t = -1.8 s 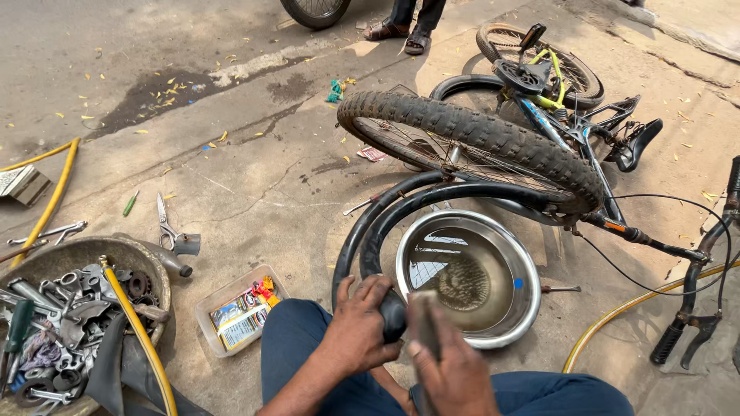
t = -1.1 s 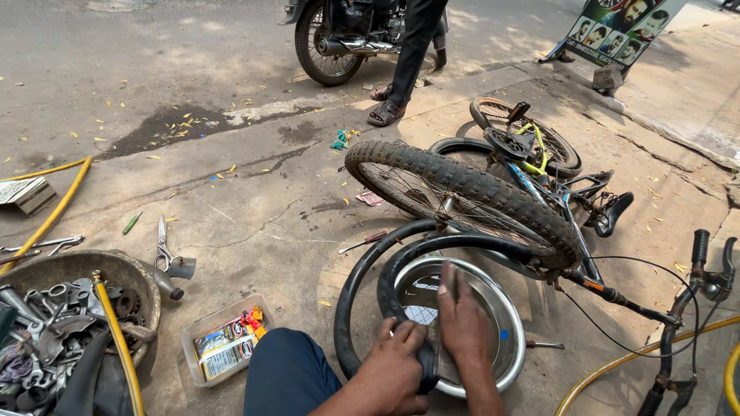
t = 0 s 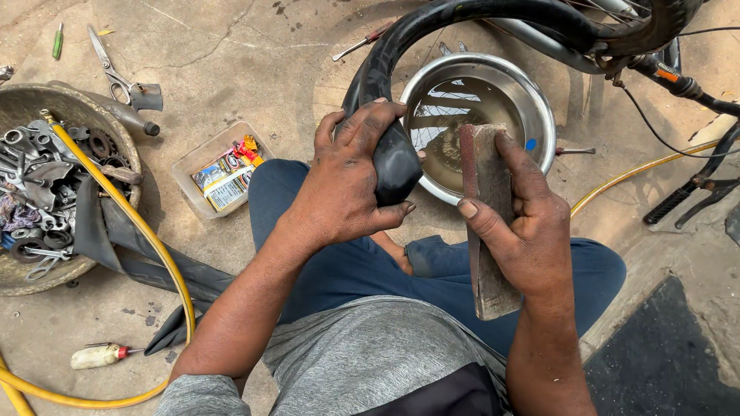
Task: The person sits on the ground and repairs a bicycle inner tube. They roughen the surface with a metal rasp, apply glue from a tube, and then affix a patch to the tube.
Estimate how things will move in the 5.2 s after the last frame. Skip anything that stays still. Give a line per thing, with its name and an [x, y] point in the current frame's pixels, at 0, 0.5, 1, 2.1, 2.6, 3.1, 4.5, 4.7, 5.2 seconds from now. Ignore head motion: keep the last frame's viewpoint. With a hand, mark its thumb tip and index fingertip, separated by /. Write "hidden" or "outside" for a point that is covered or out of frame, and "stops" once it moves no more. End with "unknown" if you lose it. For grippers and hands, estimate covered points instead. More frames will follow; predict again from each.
black rubber inner tube: [377, 75] [377, 91] [392, 91] [381, 93] [372, 105] [390, 120] [384, 115] [380, 103] [378, 124]
flat rasp block: [490, 220] [448, 236] [458, 242] [484, 200] [412, 237] [438, 215] [474, 220] [475, 219] [429, 230]
left hand: [403, 214]/[411, 158] [410, 219]/[399, 170] [422, 213]/[411, 172] [401, 224]/[411, 174] [389, 222]/[390, 149] [408, 233]/[398, 202] [405, 236]/[386, 196] [405, 225]/[405, 182] [403, 216]/[397, 191]
right hand: [462, 203]/[501, 142] [428, 219]/[455, 169] [443, 188]/[478, 147] [465, 176]/[491, 142] [381, 208]/[407, 150] [416, 188]/[446, 145] [464, 192]/[484, 163] [457, 194]/[488, 155] [413, 187]/[443, 154]

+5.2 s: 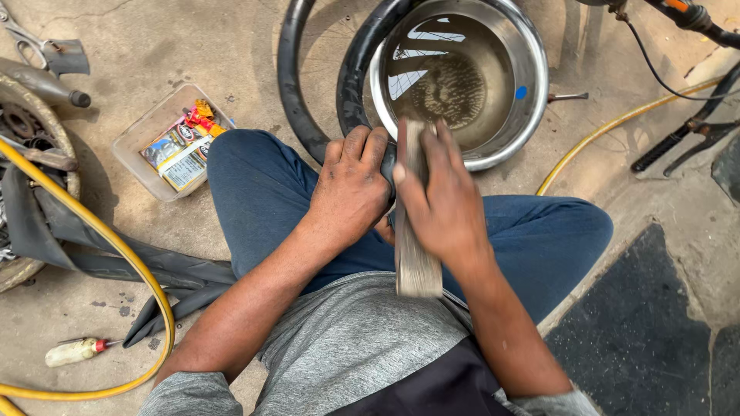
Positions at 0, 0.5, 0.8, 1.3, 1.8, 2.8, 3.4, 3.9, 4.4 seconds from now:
black rubber inner tube: [351, 81] [352, 83] [359, 75] [351, 74] [351, 89] [357, 68] [344, 52] [322, 42] [311, 22]
flat rasp block: [416, 208] [416, 175] [446, 216] [421, 235] [412, 246] [459, 204] [433, 134] [444, 116] [459, 157]
left hand: [387, 190]/[379, 162] [385, 206]/[378, 171] [380, 186]/[375, 168] [380, 194]/[374, 167] [380, 210]/[370, 170] [375, 226]/[381, 127] [383, 214]/[371, 165] [378, 212]/[360, 168] [363, 187]/[360, 125]
right hand: [397, 161]/[430, 118] [396, 141]/[426, 105] [427, 183]/[459, 139] [405, 199]/[437, 145] [384, 204]/[414, 143] [440, 171]/[458, 116] [424, 82]/[472, 46] [443, 67]/[472, 47] [477, 137]/[456, 113]

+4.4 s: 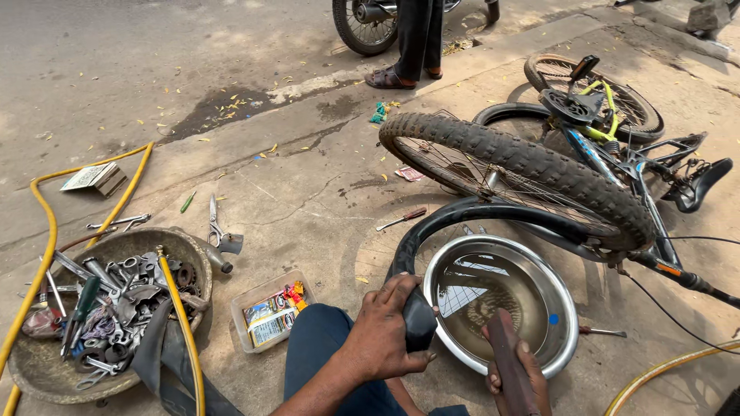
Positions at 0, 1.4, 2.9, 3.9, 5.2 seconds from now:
black rubber inner tube: [408, 246] [432, 233] [433, 234] [435, 245] [440, 258]
flat rasp block: [511, 364] [485, 389] [513, 397] [476, 347] [472, 395]
left hand: [424, 360]/[428, 311] [448, 365]/[449, 302] [453, 363]/[451, 295] [449, 364]/[443, 323] [449, 373]/[441, 340]
right hand: [525, 347]/[507, 324] [473, 353]/[485, 326] [503, 376]/[523, 326] [462, 316]/[494, 281] [472, 358]/[495, 316]

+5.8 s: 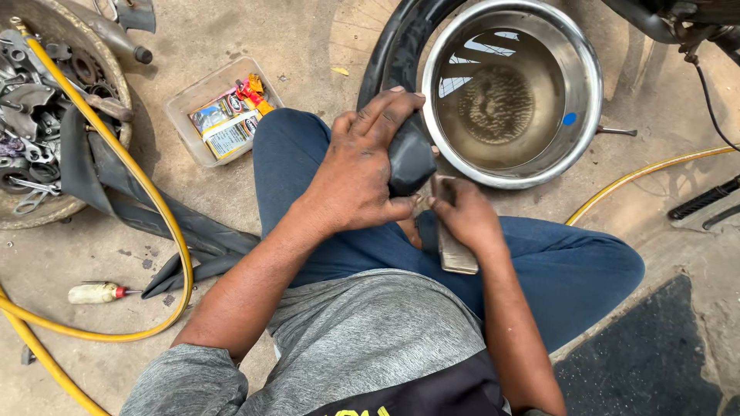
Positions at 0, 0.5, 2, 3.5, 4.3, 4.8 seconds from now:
black rubber inner tube: [401, 55] [394, 61] [362, 69] [407, 79] [422, 29] outside
flat rasp block: [454, 226] [418, 237] hidden [435, 266] stops
red and yellow glue tube: [256, 99] [256, 99] [241, 125] [380, 241] [403, 184] [444, 193]
small black glue cap: hidden hidden hidden [329, 202] [349, 159] [406, 191]
left hand: [406, 203]/[404, 140] [411, 225]/[410, 176] [243, 119]/[221, 116] [361, 254]/[371, 213] [391, 198]/[388, 155] [388, 205]/[405, 150]
right hand: [433, 199]/[448, 180] [402, 208]/[405, 177] [379, 196]/[373, 185] [407, 212]/[398, 178] [446, 216]/[425, 179] [489, 189]/[447, 178]

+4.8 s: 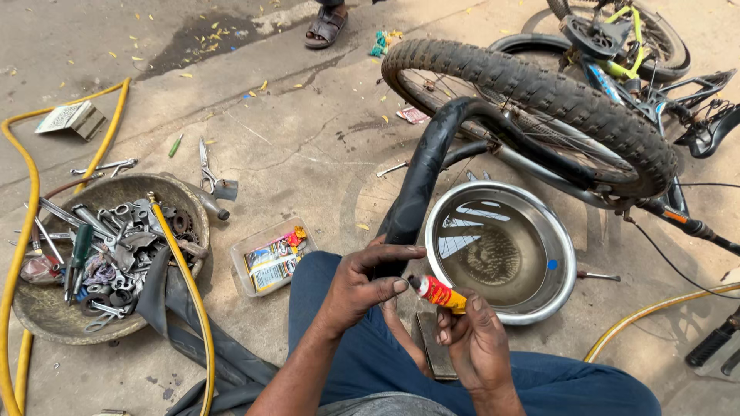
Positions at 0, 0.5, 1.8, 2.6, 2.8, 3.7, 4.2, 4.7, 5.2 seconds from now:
black rubber inner tube: [423, 171] [427, 185] [458, 204] [456, 209] [455, 210] [456, 207] [460, 204] [456, 202] [460, 207]
red and yellow glue tube: [445, 297] [440, 298] [537, 256] [528, 255] [526, 256] [519, 263] [523, 261] [517, 262] [523, 266]
small black glue cap: [414, 282] [419, 285] [446, 326] [447, 322] [445, 321] [448, 319] stops
left hand: [401, 289]/[414, 256] [415, 291]/[423, 275] [444, 335]/[444, 318] [444, 332]/[444, 316] [445, 332]/[445, 316] [447, 327]/[446, 314] [448, 331]/[447, 317] stops
right hand: [481, 298]/[450, 290] [472, 299]/[438, 289] [579, 263]/[574, 252] [565, 265]/[561, 252] [562, 267]/[564, 250] [542, 279]/[551, 265] [551, 275]/[558, 261] [544, 275]/[553, 261] [547, 286]/[552, 273]

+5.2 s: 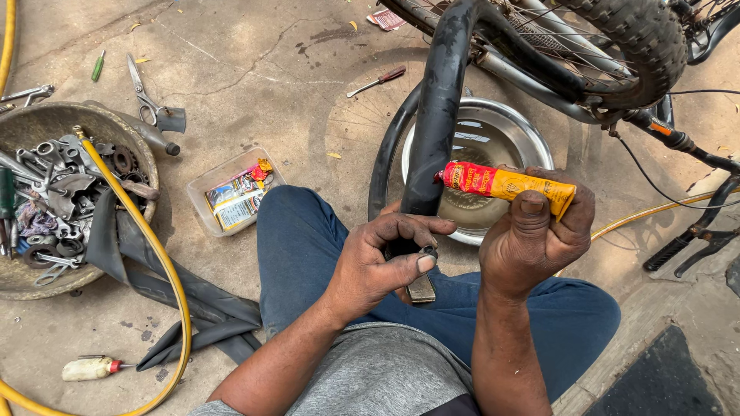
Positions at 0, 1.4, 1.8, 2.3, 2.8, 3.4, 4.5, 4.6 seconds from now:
black rubber inner tube: [436, 121] [396, 80] [396, 91] [407, 94] [403, 92] [413, 99] [435, 114] [445, 122]
red and yellow glue tube: [506, 185] [423, 203] [384, 238] [395, 244] [395, 231] [393, 237] [433, 224] [460, 224]
small black glue cap: [429, 252] [385, 194] [384, 199] [392, 212] [385, 210] [382, 218] [460, 205] [496, 203]
left hand: [425, 266]/[423, 251] [381, 199]/[380, 187] [377, 205]/[383, 193] [386, 207]/[396, 201] [382, 209]/[386, 205] [386, 218]/[397, 211] [354, 231]/[367, 220] [361, 241]/[371, 230]
right hand: [532, 205]/[537, 190] [446, 209]/[435, 198] [396, 247]/[384, 219] [398, 240]/[386, 214] [396, 241]/[391, 213] [395, 246]/[388, 219] [440, 232]/[440, 204] [471, 230]/[468, 196]

